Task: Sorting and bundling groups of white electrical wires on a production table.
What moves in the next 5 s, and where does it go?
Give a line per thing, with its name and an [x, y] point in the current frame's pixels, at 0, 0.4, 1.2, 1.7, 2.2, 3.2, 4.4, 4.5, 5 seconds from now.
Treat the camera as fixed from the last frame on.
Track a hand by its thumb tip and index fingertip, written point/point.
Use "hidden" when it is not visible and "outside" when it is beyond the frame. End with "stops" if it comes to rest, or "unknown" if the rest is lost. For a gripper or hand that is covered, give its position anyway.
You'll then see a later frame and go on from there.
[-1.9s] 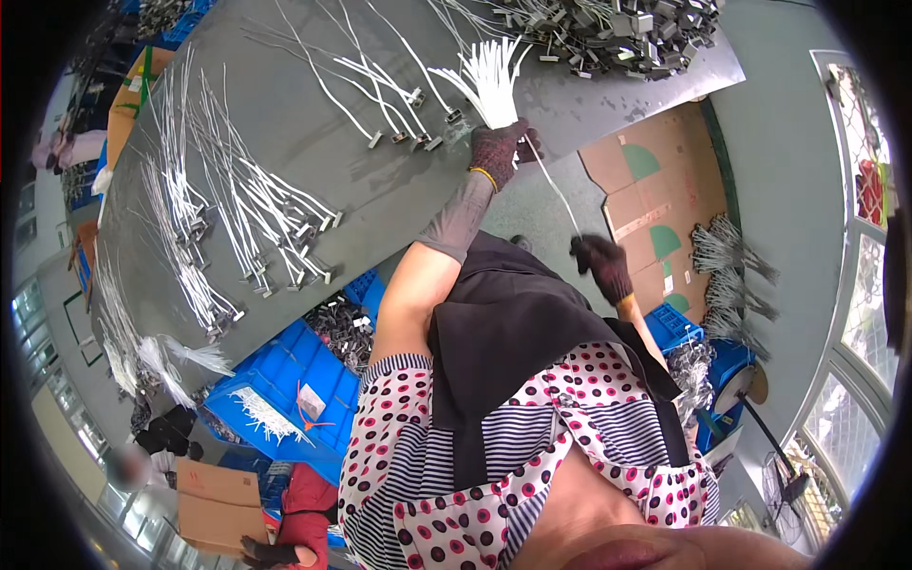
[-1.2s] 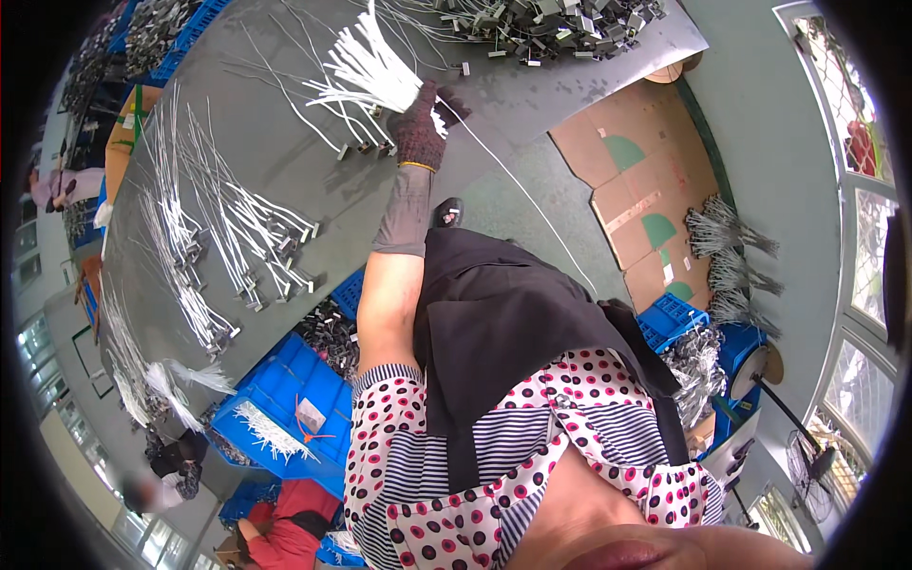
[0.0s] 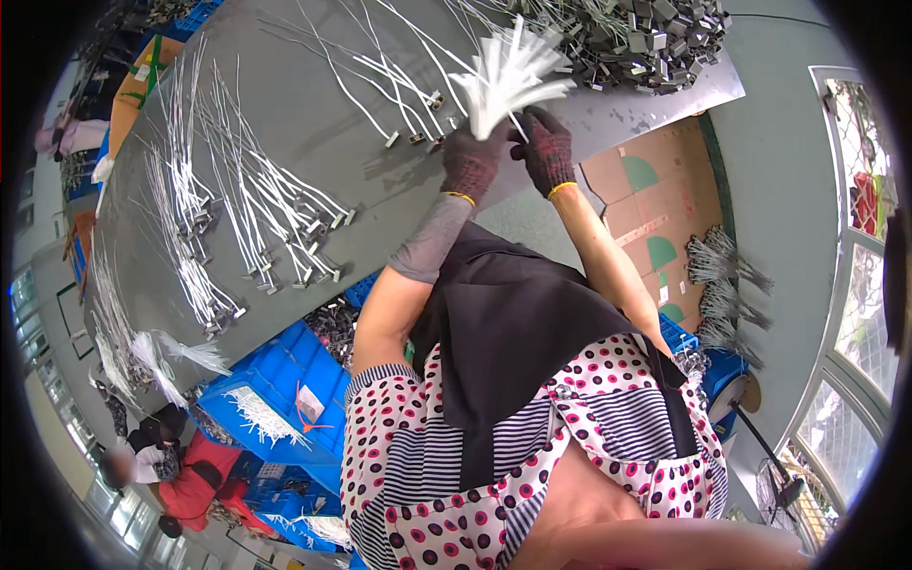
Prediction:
bundle of white sleeves: [499, 83] [376, 84] [359, 61] [348, 84] [503, 96] [463, 70] [449, 58] [442, 57] [360, 86]
wire with metal end block: [516, 125] [573, 87] [499, 72] [450, 76] [450, 76] hidden hidden hidden hidden
wire with metal end block: hidden hidden hidden [484, 52] [534, 142] [551, 188] [473, 75] [474, 49] [435, 62]
left hand: [504, 123]/[493, 125] [410, 112]/[408, 123] [380, 91]/[382, 98] [391, 95]/[400, 87] [529, 131]/[527, 136] [506, 95]/[517, 103] [468, 87]/[472, 97] [466, 89]/[461, 101] [355, 120]/[336, 117]
right hand: [521, 118]/[516, 115] [582, 153]/[574, 142] [527, 127]/[515, 119] [515, 91]/[525, 75] [579, 184]/[567, 171] [591, 306]/[597, 315] [464, 104]/[469, 88] [462, 83]/[458, 95] [508, 89]/[510, 77]

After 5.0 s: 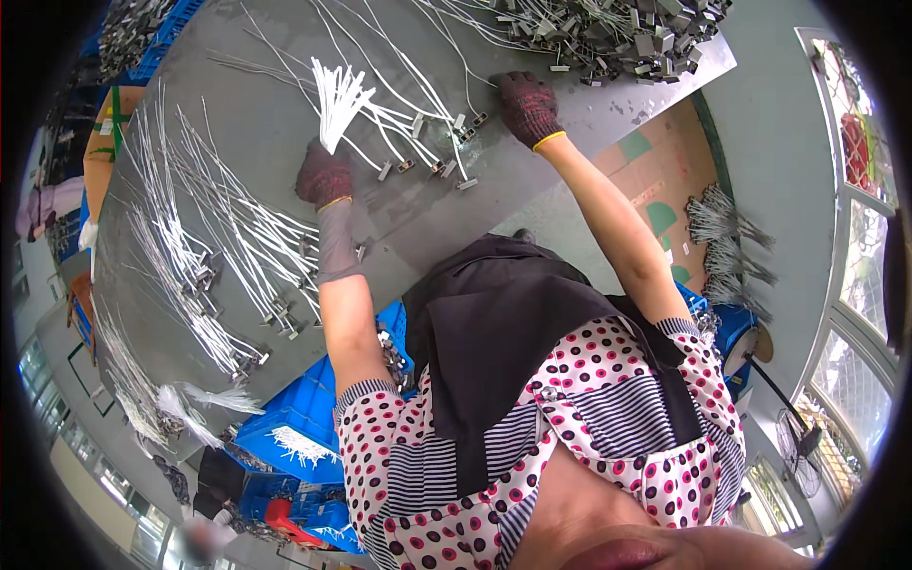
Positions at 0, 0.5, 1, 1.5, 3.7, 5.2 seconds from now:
bundle of white sleeves: [338, 108] [330, 118] [454, 89] [402, 96] [481, 122] [401, 108]
wire with metal end block: [459, 54] [486, 73] [549, 185] [549, 195] hidden hidden
wire with metal end block: hidden hidden hidden hidden [539, 190] [495, 164]
left hand: [340, 146]/[319, 146] [401, 151]/[403, 136] [506, 118]/[509, 117] [451, 100]/[460, 99] [515, 153]/[517, 149] [456, 109]/[463, 109]
right hand: [498, 91]/[498, 77] [550, 136]/[542, 130] [604, 272]/[600, 278] [613, 298]/[613, 304] [595, 259]/[592, 264] [531, 210]/[519, 213]

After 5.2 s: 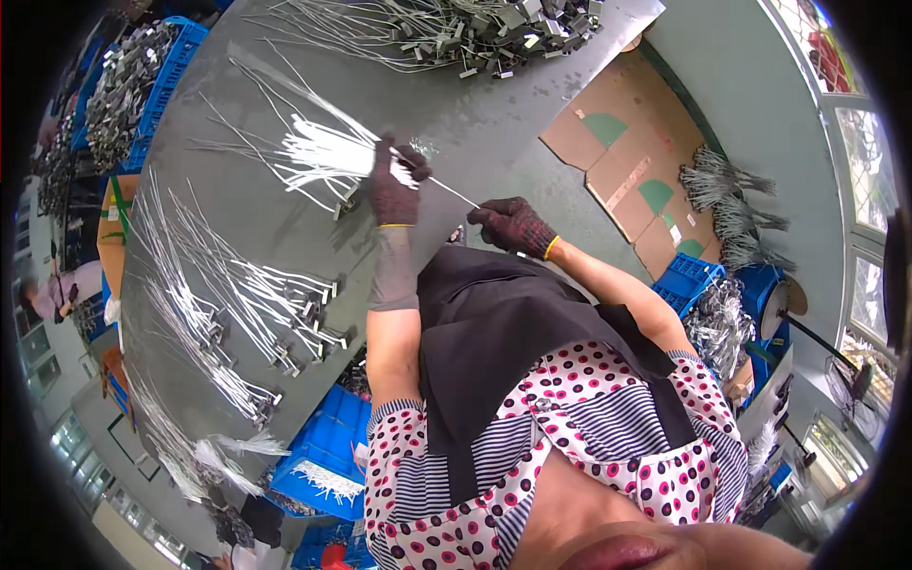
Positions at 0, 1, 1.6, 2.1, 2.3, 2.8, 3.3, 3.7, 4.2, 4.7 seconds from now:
bundle of white sleeves: [338, 154] [380, 120] [270, 213] [300, 169] [285, 168] [286, 152] [289, 136] [313, 116] [412, 103] [347, 114]
wire with metal end block: hidden hidden hidden [478, 69] [483, 84] [464, 93] [457, 98] [456, 99] [500, 169] [509, 196]
left hand: [386, 140]/[394, 139] [392, 153]/[384, 168] [305, 200]/[311, 198] [334, 194]/[336, 202] [327, 179]/[326, 181] [330, 163]/[334, 171] [330, 151]/[332, 155] [348, 131]/[351, 139] [452, 120]/[461, 122] [389, 103]/[395, 100]
right hand: [480, 215]/[473, 222] [470, 68]/[488, 56] [486, 68]/[490, 55] [491, 84]/[493, 64] [508, 109]/[512, 100] [507, 144]/[504, 134] [509, 149]/[502, 140] [503, 154]/[496, 146] [549, 232]/[543, 228] [607, 302]/[604, 300]

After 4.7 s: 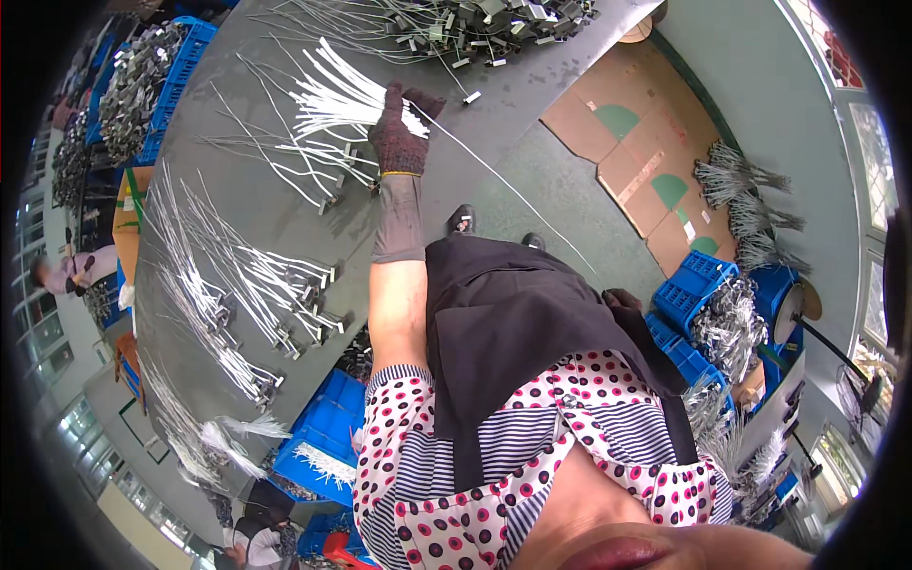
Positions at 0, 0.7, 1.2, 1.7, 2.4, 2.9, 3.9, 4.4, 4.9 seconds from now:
bundle of white sleeves: [351, 100] [447, 120] [360, 109] [460, 97] [369, 97] [436, 108] [331, 124] [347, 82] [362, 73]
wire with metal end block: [502, 180] [481, 154] [398, 118] [328, 95] [328, 95] [328, 95] hidden hidden hidden
wire with metal end block: [449, 68] [454, 64] [457, 62] [525, 159] [519, 163] [492, 147] [373, 88] hidden hidden
left hand: [390, 90]/[398, 87] [485, 151]/[482, 148] [374, 141]/[363, 150] [498, 123]/[499, 120] [414, 89]/[423, 89] [480, 132]/[485, 131] [361, 139]/[364, 151] [394, 96]/[398, 99] [354, 108]/[353, 116]
right hand: [609, 297]/[607, 296] [514, 152]/[518, 146] [472, 97]/[486, 86] [571, 223]/[563, 214] [623, 293]/[621, 295] [509, 149]/[510, 145] [382, 119]/[385, 120] [462, 59]/[468, 42] [472, 59]/[480, 49]

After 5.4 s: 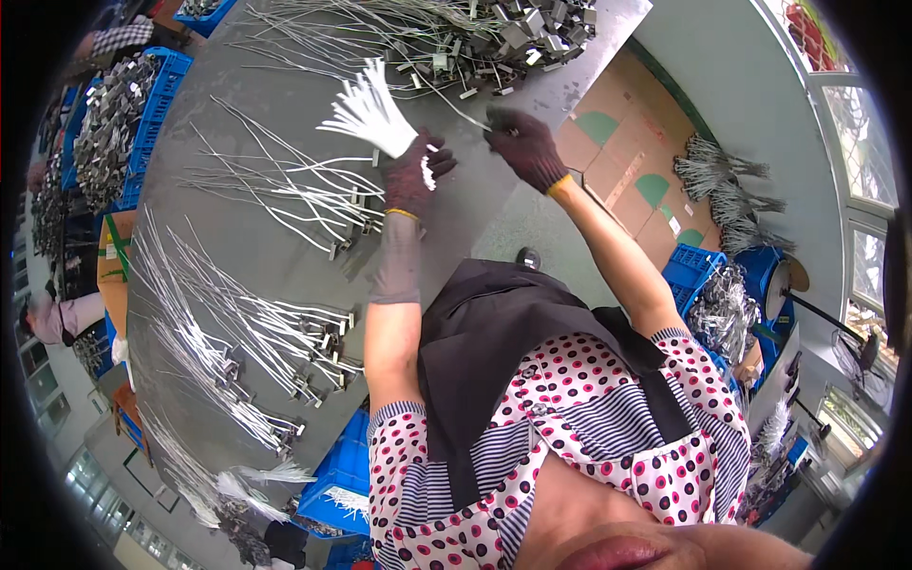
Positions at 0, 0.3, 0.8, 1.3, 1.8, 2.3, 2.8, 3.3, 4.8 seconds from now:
bundle of white sleeves: [379, 120] [424, 125] [369, 130] [398, 141] [404, 140] [373, 143] [434, 135] [423, 150] [407, 155]
wire with metal end block: [445, 100] [505, 193] [529, 206] [491, 184] [425, 141] hidden hidden hidden hidden
wire with metal end block: hidden hidden hidden hidden hidden [484, 71] [510, 104] [507, 92] [552, 210]
left hand: [426, 131]/[436, 140] [467, 141]/[475, 140] [416, 117]/[429, 124] [447, 153]/[448, 152] [451, 182]/[454, 166] [397, 174]/[389, 194] [470, 155]/[467, 162] [465, 159]/[464, 163] [456, 144]/[453, 144]
right hand: [490, 132]/[491, 123] [572, 271]/[570, 272] [618, 313]/[616, 314] [557, 224]/[559, 219] [434, 138]/[446, 128] [491, 85]/[502, 84] [555, 174]/[550, 166] [508, 120]/[504, 120] [623, 286]/[622, 290]

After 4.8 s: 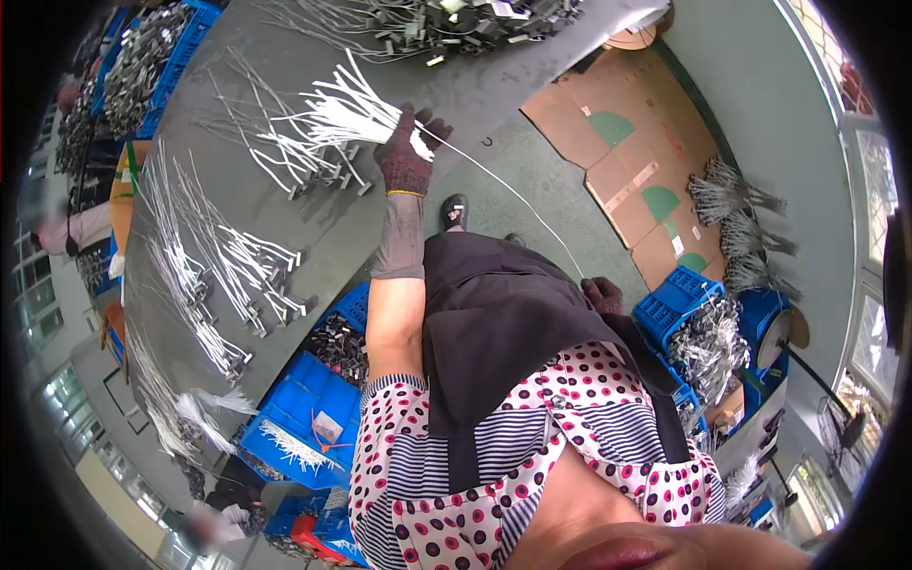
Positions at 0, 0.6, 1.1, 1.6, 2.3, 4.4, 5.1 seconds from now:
bundle of white sleeves: [362, 117] [355, 118] [368, 96] [323, 119] [448, 97] [320, 113] [287, 149]
wire with metal end block: [506, 185] [463, 160] [335, 94] hidden hidden hidden hidden
wire with metal end block: hidden hidden hidden [440, 51] [512, 185] [348, 109] [318, 104]
left hand: [408, 110]/[410, 110] [403, 116]/[409, 118] [407, 126]/[402, 128] [360, 122]/[367, 131] [487, 118]/[489, 120] [359, 123]/[365, 129] [328, 147]/[339, 149]
right hand: [587, 283]/[587, 288] [538, 216]/[540, 218] [407, 86]/[438, 90] [449, 69]/[459, 66] [563, 296]/[559, 292] [371, 134]/[377, 101] [436, 92]/[440, 87]

